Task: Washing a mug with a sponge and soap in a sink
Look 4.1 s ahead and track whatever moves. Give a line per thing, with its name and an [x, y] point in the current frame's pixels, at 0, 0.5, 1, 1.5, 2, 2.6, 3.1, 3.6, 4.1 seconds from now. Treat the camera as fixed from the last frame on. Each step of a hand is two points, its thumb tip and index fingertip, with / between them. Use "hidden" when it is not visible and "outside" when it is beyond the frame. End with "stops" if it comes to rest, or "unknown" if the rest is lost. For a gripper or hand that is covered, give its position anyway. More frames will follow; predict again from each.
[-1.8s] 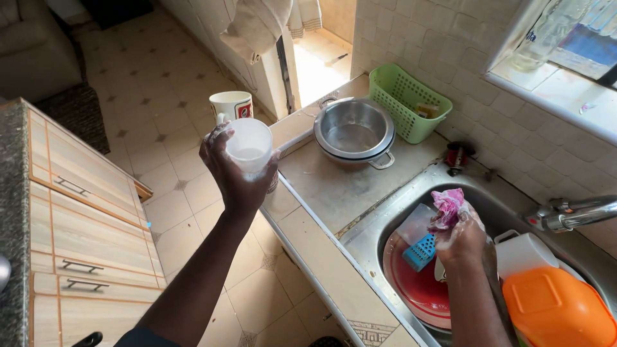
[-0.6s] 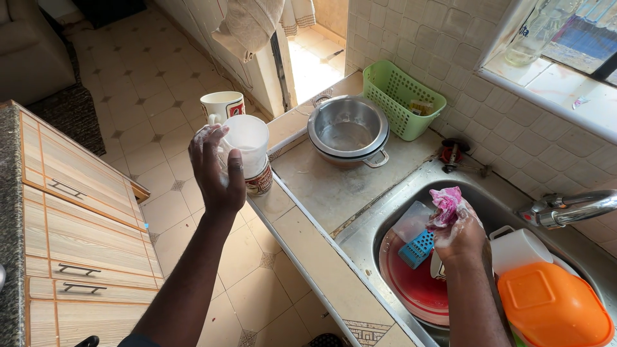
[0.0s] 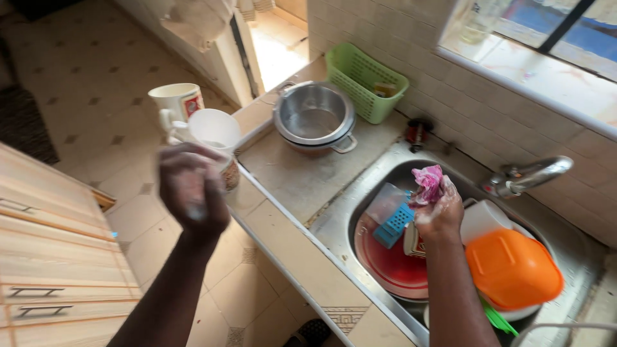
pink soapy scrubbing cloth: [427, 183] [453, 179] [452, 182] [454, 182] [450, 181] [407, 168] [410, 176] [408, 179] [410, 181]
clear plastic cup: [386, 202] [386, 202] [385, 224] [415, 190] [420, 166] [409, 167] [413, 172] [410, 171] [412, 180]
left hand: [215, 167]/[210, 165] [417, 191]/[412, 175] [403, 225]/[404, 194] [427, 182]/[425, 186] [417, 142]/[432, 157] [412, 144]/[411, 145] [415, 151]/[413, 150] [421, 153]/[423, 145] [414, 161]/[410, 165]
right hand: [441, 174]/[437, 182] [458, 175]/[466, 177] [460, 176]/[464, 177] [454, 176]/[464, 180] [439, 171]/[442, 170] [390, 181]/[389, 179] [392, 172]/[395, 174] [425, 176]/[416, 166] [393, 197]/[396, 210]

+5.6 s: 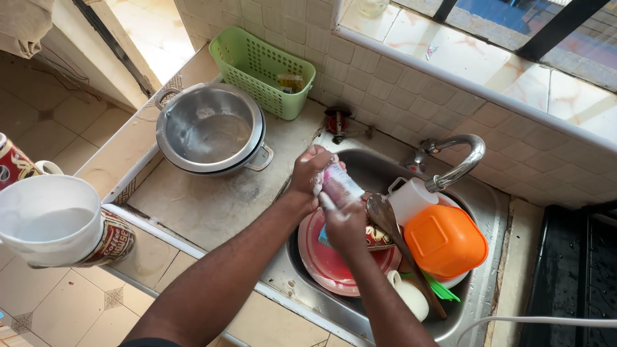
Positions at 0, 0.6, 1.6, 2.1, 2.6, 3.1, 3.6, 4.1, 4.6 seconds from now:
pink soapy scrubbing cloth: [336, 184] [336, 184] [383, 162] [366, 171] [347, 183] [373, 180] [350, 182] stops
clear plastic cup: [339, 184] [336, 184] [330, 168] [351, 186] [346, 163] [357, 191] [352, 175] stops
left hand: [337, 157]/[327, 156] [336, 165]/[328, 153] [332, 162]/[336, 145] [357, 166]/[359, 158] [331, 143]/[343, 130] [361, 162]/[356, 156] [352, 160]/[357, 151] [344, 149]/[362, 152] [352, 163]/[359, 154]
right hand: [321, 200]/[325, 194] [344, 180]/[336, 167] [379, 168]/[389, 160] [363, 174]/[381, 150] [344, 189]/[345, 178] [356, 188]/[373, 165] [347, 190]/[366, 163] [357, 188]/[344, 179] [340, 189]/[357, 168]

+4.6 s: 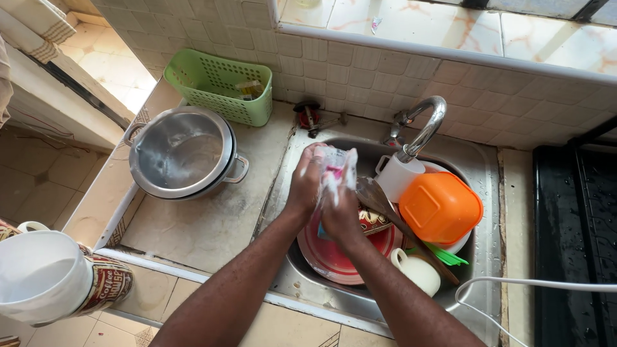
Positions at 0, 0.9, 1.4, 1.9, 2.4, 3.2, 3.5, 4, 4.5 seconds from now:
pink soapy scrubbing cloth: [335, 173] [341, 171] [339, 172] [345, 174] [342, 173] [316, 186] [343, 170] [337, 173] [321, 173]
clear plastic cup: [330, 169] [334, 172] [331, 182] [330, 186] [326, 179] [311, 168] [326, 186] [321, 176] [309, 176]
left hand: [323, 156]/[330, 145] [330, 156]/[330, 148] [330, 150]/[339, 153] [324, 153]/[344, 159] [312, 147]/[335, 151] [301, 156]/[310, 154] [328, 170]/[342, 171] [316, 154]/[311, 155] [303, 158]/[316, 159]
right hand: [321, 183]/[335, 159] [324, 180]/[331, 177] [348, 176]/[359, 150] [337, 187]/[343, 163] [337, 176]/[335, 164] [313, 187]/[309, 166] [347, 168]/[351, 150] [339, 173]/[325, 168] [319, 173]/[312, 160]

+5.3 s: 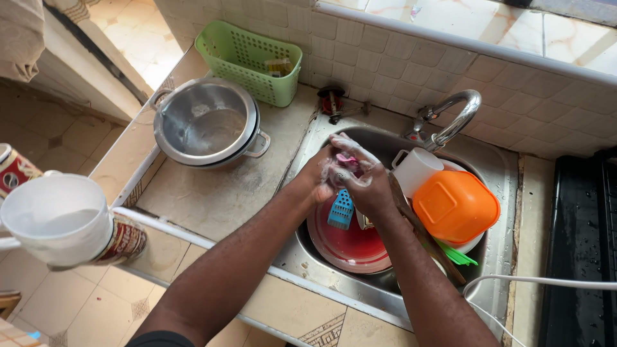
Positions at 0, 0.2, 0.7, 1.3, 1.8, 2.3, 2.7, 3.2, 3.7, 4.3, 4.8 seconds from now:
pink soapy scrubbing cloth: [346, 160] [341, 171] [364, 169] [357, 170] [352, 168] [351, 167] [360, 165] [382, 163] [399, 159] [395, 158] [393, 159]
clear plastic cup: [334, 171] [332, 167] [342, 158] [206, 205] [143, 183] [149, 180] stops
red and cream coffee-print mug: [365, 218] [365, 218] [365, 218] [365, 218] [365, 218] [365, 218] [365, 218] [365, 218] [374, 204] [381, 204] [383, 207]
left hand: [345, 146]/[346, 148] [342, 142]/[343, 144] [351, 142]/[333, 136] [239, 207]/[184, 181] [166, 186]/[118, 184] [204, 207]/[168, 205] [342, 170]/[334, 156] [356, 162]/[352, 157] [369, 200]/[362, 189] [389, 194]/[390, 176] [396, 192]/[391, 174]
right hand: [328, 167]/[333, 143] [327, 179]/[326, 154] [369, 148]/[367, 138] [360, 153]/[355, 145] [347, 158]/[343, 150] [355, 153]/[352, 144] [373, 148]/[368, 144] [399, 148]/[397, 142] [410, 149]/[410, 144] [406, 146]/[406, 141] [406, 145]/[404, 138]

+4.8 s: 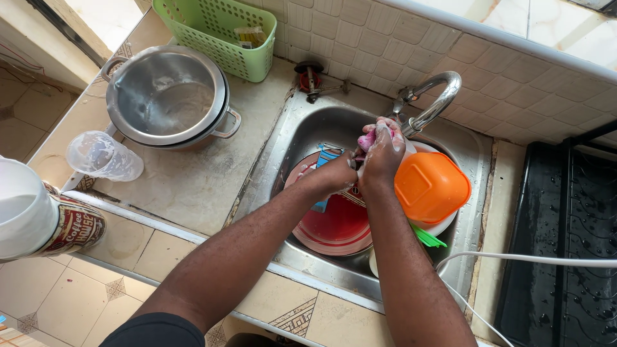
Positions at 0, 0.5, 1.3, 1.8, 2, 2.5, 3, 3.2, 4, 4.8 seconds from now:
pink soapy scrubbing cloth: [368, 140] [370, 140] [356, 156] [346, 151] [349, 150] [345, 137] [343, 125] [331, 136] hidden hidden
red and cream coffee-print mug: [353, 190] [323, 177] [279, 127] hidden [236, 87] [265, 106] [272, 114] [264, 117] [213, 127] [200, 102]
left hand: [369, 174]/[365, 155] [347, 148]/[346, 146] [326, 121]/[340, 124] [302, 93]/[335, 106] [290, 85]/[332, 102] [277, 90]/[313, 100] [280, 97]/[309, 98] [285, 91]/[312, 98] [321, 92]/[323, 109] [318, 104]/[322, 114]
right hand: [381, 126]/[379, 119] [383, 124]/[381, 118] [356, 125]/[351, 129] [348, 121]/[341, 122] [349, 118]/[344, 119] [346, 139]/[349, 117] [327, 130]/[347, 124] [319, 136]/[331, 126] [306, 146]/[302, 155] [305, 159]/[314, 180]

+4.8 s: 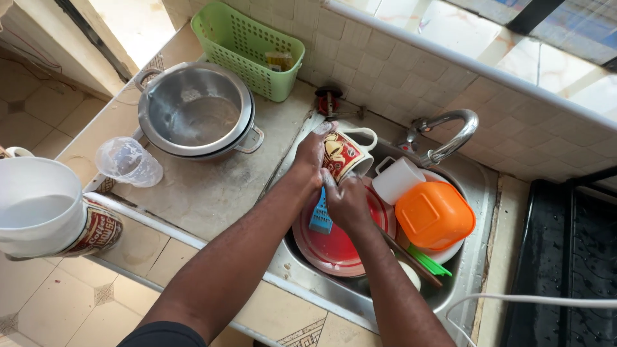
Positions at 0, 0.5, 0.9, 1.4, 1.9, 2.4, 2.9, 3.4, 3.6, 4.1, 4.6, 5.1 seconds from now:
red and cream coffee-print mug: [342, 156] [346, 157] [356, 155] [357, 151] [350, 153] [348, 155] [340, 154] [340, 156] [342, 159] [346, 159] [348, 164] [341, 159]
left hand: [339, 128]/[341, 137] [339, 118]/[343, 124] [358, 141]/[352, 126] [349, 125]/[351, 118] [344, 127]/[346, 118] [338, 125]/[338, 136] [343, 129]/[331, 124] [338, 128]/[324, 129] [343, 133]/[331, 120] [341, 132]/[330, 136] [348, 138]/[337, 126] [336, 130]/[327, 135]
right hand: [322, 179]/[329, 200] [349, 156]/[347, 153] [335, 187]/[341, 193] [354, 158]/[349, 151] [328, 160]/[326, 157] [345, 167]/[349, 170] [333, 174]/[335, 166] [325, 173]/[318, 173] [365, 158]/[342, 146] [331, 179]/[324, 187] [353, 176]/[342, 156] [328, 175]/[332, 181]

